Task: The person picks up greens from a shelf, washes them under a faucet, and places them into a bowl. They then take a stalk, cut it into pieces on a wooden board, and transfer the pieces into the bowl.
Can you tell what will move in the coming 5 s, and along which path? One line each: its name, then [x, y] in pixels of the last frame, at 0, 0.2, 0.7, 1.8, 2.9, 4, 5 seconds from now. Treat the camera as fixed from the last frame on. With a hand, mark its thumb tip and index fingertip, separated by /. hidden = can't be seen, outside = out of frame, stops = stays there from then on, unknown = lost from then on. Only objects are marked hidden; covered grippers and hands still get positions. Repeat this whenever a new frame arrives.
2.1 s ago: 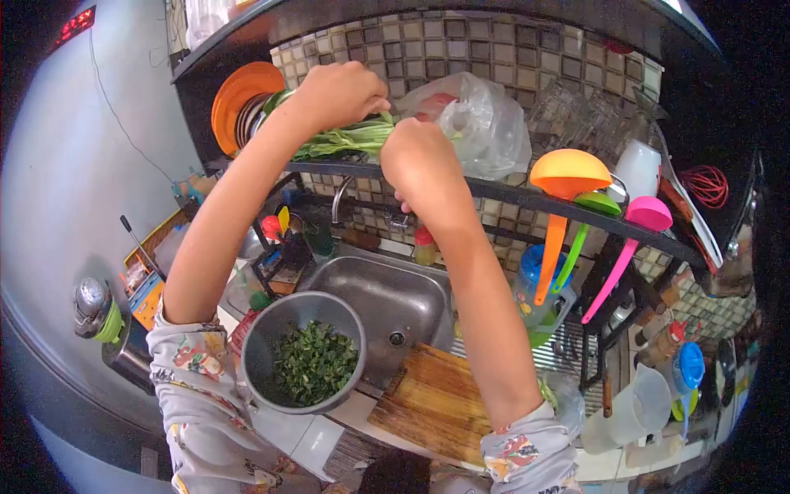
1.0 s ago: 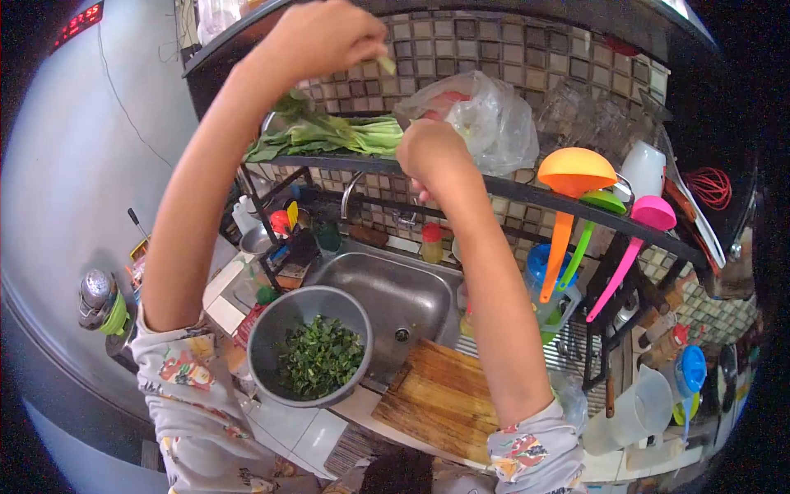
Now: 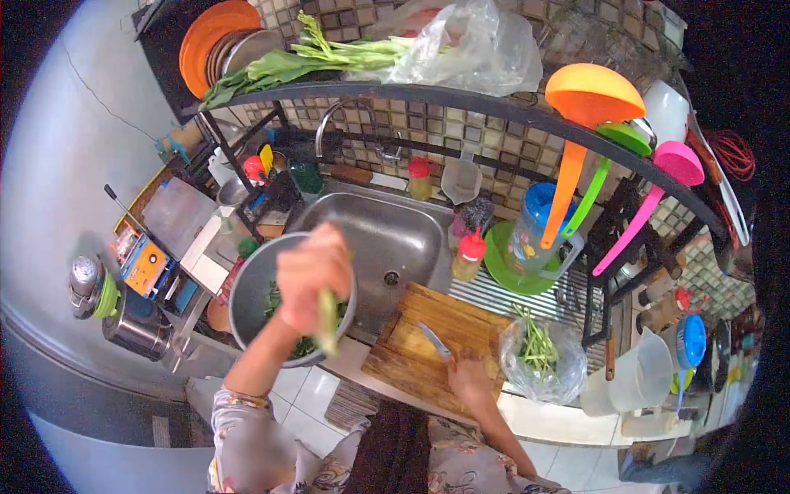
leafy green stalk: [327, 309] [425, 298] [389, 227] [343, 203] [332, 209] [340, 211] [360, 206]
left hand: [289, 320]/[337, 299] [418, 393]/[405, 361] [376, 222]/[374, 217] [334, 191]/[339, 190] [314, 192]/[336, 197] [330, 188]/[337, 195] [315, 178]/[321, 176]
right hand: [446, 358]/[459, 351] [434, 314]/[424, 315] [381, 227]/[380, 231] [401, 171]/[409, 170] [314, 189]/[319, 185] [367, 161]/[380, 151] [365, 216]/[370, 218]

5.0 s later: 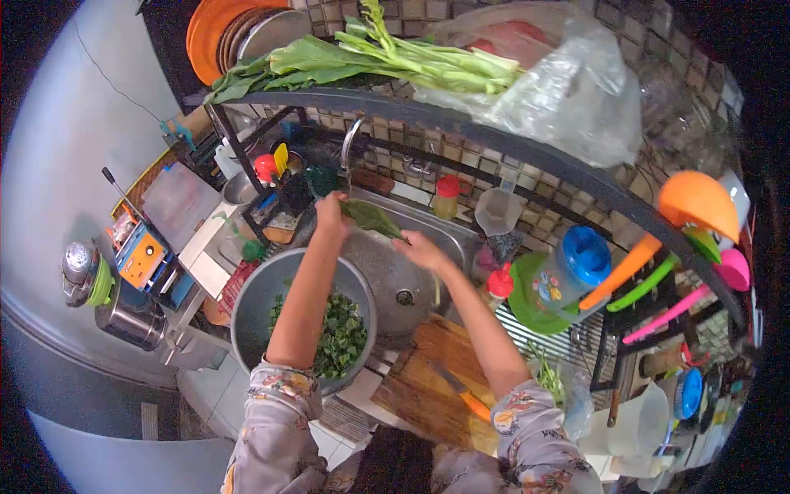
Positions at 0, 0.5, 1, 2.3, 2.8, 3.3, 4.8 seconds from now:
leafy green stalk: [385, 227] [435, 273] [408, 317] [413, 393] [412, 395] [410, 394] [403, 397]
orange-handled knife: [463, 391] [463, 391] [463, 391] [480, 406] [470, 407] [465, 404] [460, 411]
left hand: [336, 189]/[343, 187] [411, 240]/[427, 270] [422, 257]/[427, 255] [458, 386]/[464, 376] [461, 385]/[461, 380] [460, 384]/[459, 381] [451, 388]/[450, 385]
right hand: [390, 241]/[395, 242] [428, 267]/[436, 262] [409, 367]/[415, 362] [483, 415]/[482, 415] [472, 415]/[479, 416] [465, 412]/[471, 418] [460, 420]/[469, 421]

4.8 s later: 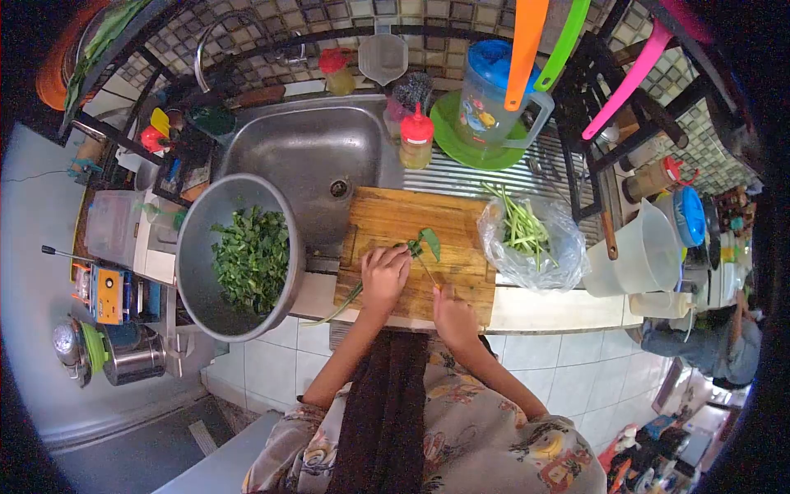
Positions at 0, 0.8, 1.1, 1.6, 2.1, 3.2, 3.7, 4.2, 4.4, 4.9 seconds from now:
leafy green stalk: [359, 289] [359, 289] [353, 293] [350, 295] [350, 295] [350, 297] [347, 302] stops
orange-handled knife: [434, 284] [442, 297] [442, 271] [429, 277] [421, 278] [433, 263] [414, 284] [408, 278] [409, 279] [416, 279]
left hand: [408, 259]/[406, 257] [408, 261]/[406, 256] [401, 264]/[401, 259] [396, 262]/[393, 259] [396, 261]/[394, 257] [395, 259]/[393, 257] [386, 269]/[389, 260] stops
right hand: [433, 293]/[447, 291] [446, 311]/[457, 312] [440, 280]/[453, 284] [432, 286]/[444, 290] [422, 288]/[435, 292] [435, 272]/[445, 279] [417, 290]/[429, 290] [408, 283]/[422, 290] [409, 283]/[423, 281] [418, 288]/[429, 287]

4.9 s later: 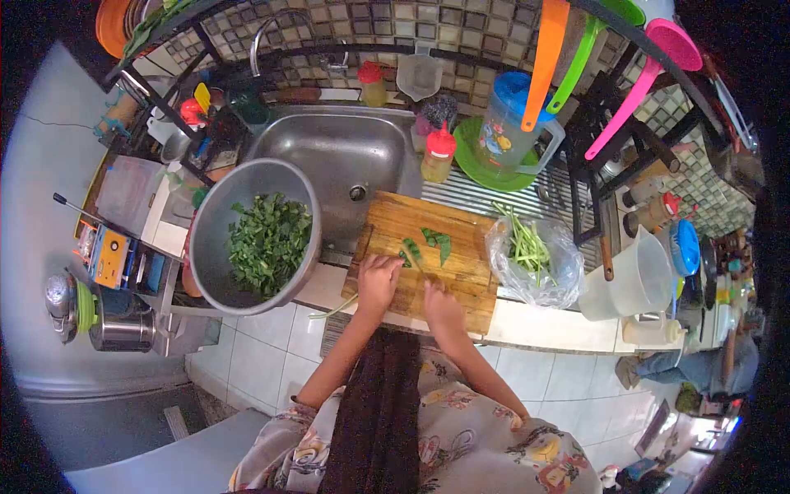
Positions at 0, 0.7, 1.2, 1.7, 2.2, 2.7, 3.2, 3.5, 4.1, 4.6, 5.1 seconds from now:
leafy green stalk: [355, 298] [369, 285] [367, 290] [367, 296] [367, 296] [367, 296] [366, 294] [368, 295] [367, 295] [373, 290] [383, 283]
orange-handled knife: [425, 278] [473, 292] [466, 289] [452, 283] [440, 276] [438, 278] [434, 274] [453, 298] [445, 269] [473, 297] [478, 296]
left hand: [398, 268]/[401, 261] [416, 255]/[419, 239] [404, 261]/[403, 251] [407, 266]/[404, 261] [410, 261]/[405, 258] [408, 259]/[405, 257] [408, 258]/[405, 256] [409, 258]/[406, 255] [410, 258]/[406, 256] [427, 243]/[426, 239] [435, 255]/[438, 251]
right hand: [424, 289]/[434, 291] [474, 301]/[477, 307] [467, 298]/[472, 300] [451, 292]/[460, 292] [440, 284]/[449, 281] [438, 286]/[449, 286] [434, 282]/[446, 284] [453, 307]/[464, 307] [444, 274]/[454, 279] [478, 304]/[479, 309] [483, 301]/[484, 312]

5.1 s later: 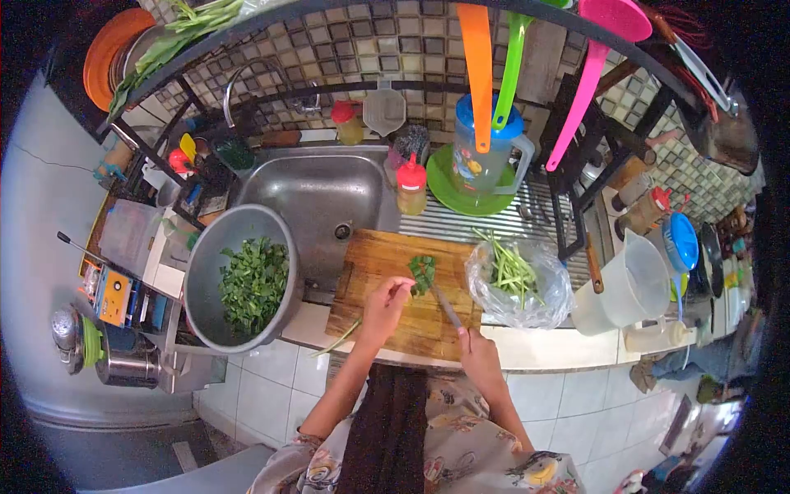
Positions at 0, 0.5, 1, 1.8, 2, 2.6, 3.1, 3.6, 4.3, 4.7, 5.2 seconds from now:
orange-handled knife: [458, 325] [458, 321] [464, 327] [437, 332] [432, 334] [427, 334] [441, 336] [462, 339] [461, 323] [469, 315] [482, 326]
cut green leaf pieces: [417, 289] [426, 300] [433, 301] [413, 312] [416, 310] [418, 309] [420, 305] [420, 308] [217, 271] hidden hidden
left hand: [408, 288]/[412, 284] [418, 307]/[415, 297] [425, 290]/[429, 279] [404, 328]/[401, 312] [407, 320]/[405, 306] [407, 322]/[405, 320] [409, 321]/[408, 309] [415, 316]/[418, 303] [238, 285]/[228, 272] [327, 286]/[319, 265] [418, 286]/[414, 280]
right hand: [462, 330]/[466, 340] [463, 329]/[467, 338] [469, 332]/[471, 338] [439, 341]/[447, 340] [436, 341]/[443, 346] [427, 341]/[440, 343] [446, 348]/[455, 355] [464, 341]/[469, 353] [466, 330]/[469, 338] [473, 322]/[478, 335] [484, 331]/[488, 344]

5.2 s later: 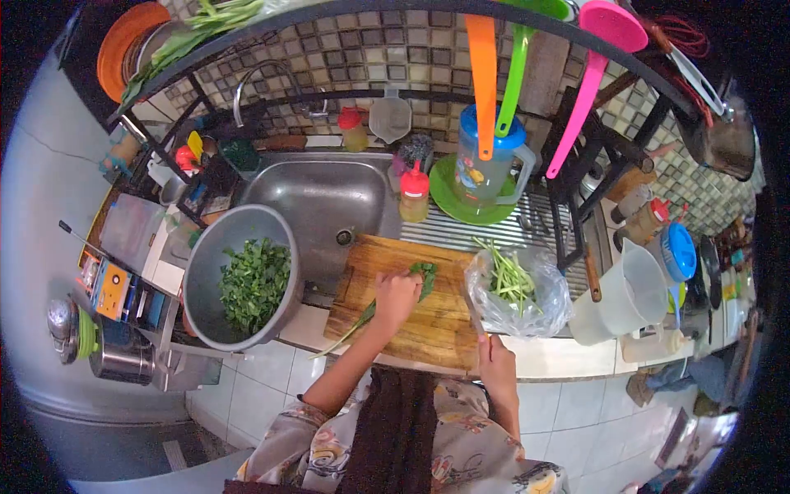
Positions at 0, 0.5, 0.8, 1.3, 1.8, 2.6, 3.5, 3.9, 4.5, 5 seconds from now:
orange-handled knife: [480, 332] [456, 333] [441, 343] [437, 340] [453, 358] [469, 338] [470, 344] [477, 345] [442, 342] [427, 346]
cut green leaf strip: [417, 272] [419, 315] [420, 311] [421, 311] [421, 311] [384, 310] hidden hidden hidden hidden
small green leaf piece: hidden [419, 265] [419, 265] [419, 265] [419, 265] [419, 265] [424, 268] [427, 282] [405, 308] [400, 311]
left hand: [418, 292]/[414, 286] [403, 333]/[407, 323] [414, 334]/[414, 322] [417, 332]/[415, 325] [412, 333]/[413, 325] [385, 319]/[383, 311] [426, 273]/[427, 260] [429, 290]/[429, 286] [401, 326]/[400, 314] [391, 333]/[392, 322]
right hand: [483, 337]/[486, 350] [458, 340]/[464, 345] [442, 350]/[451, 350] [437, 347]/[449, 350] [455, 367]/[466, 373] [471, 345]/[477, 354] [474, 351]/[479, 361] [479, 351]/[483, 362] [446, 350]/[455, 357] [431, 354]/[440, 359]

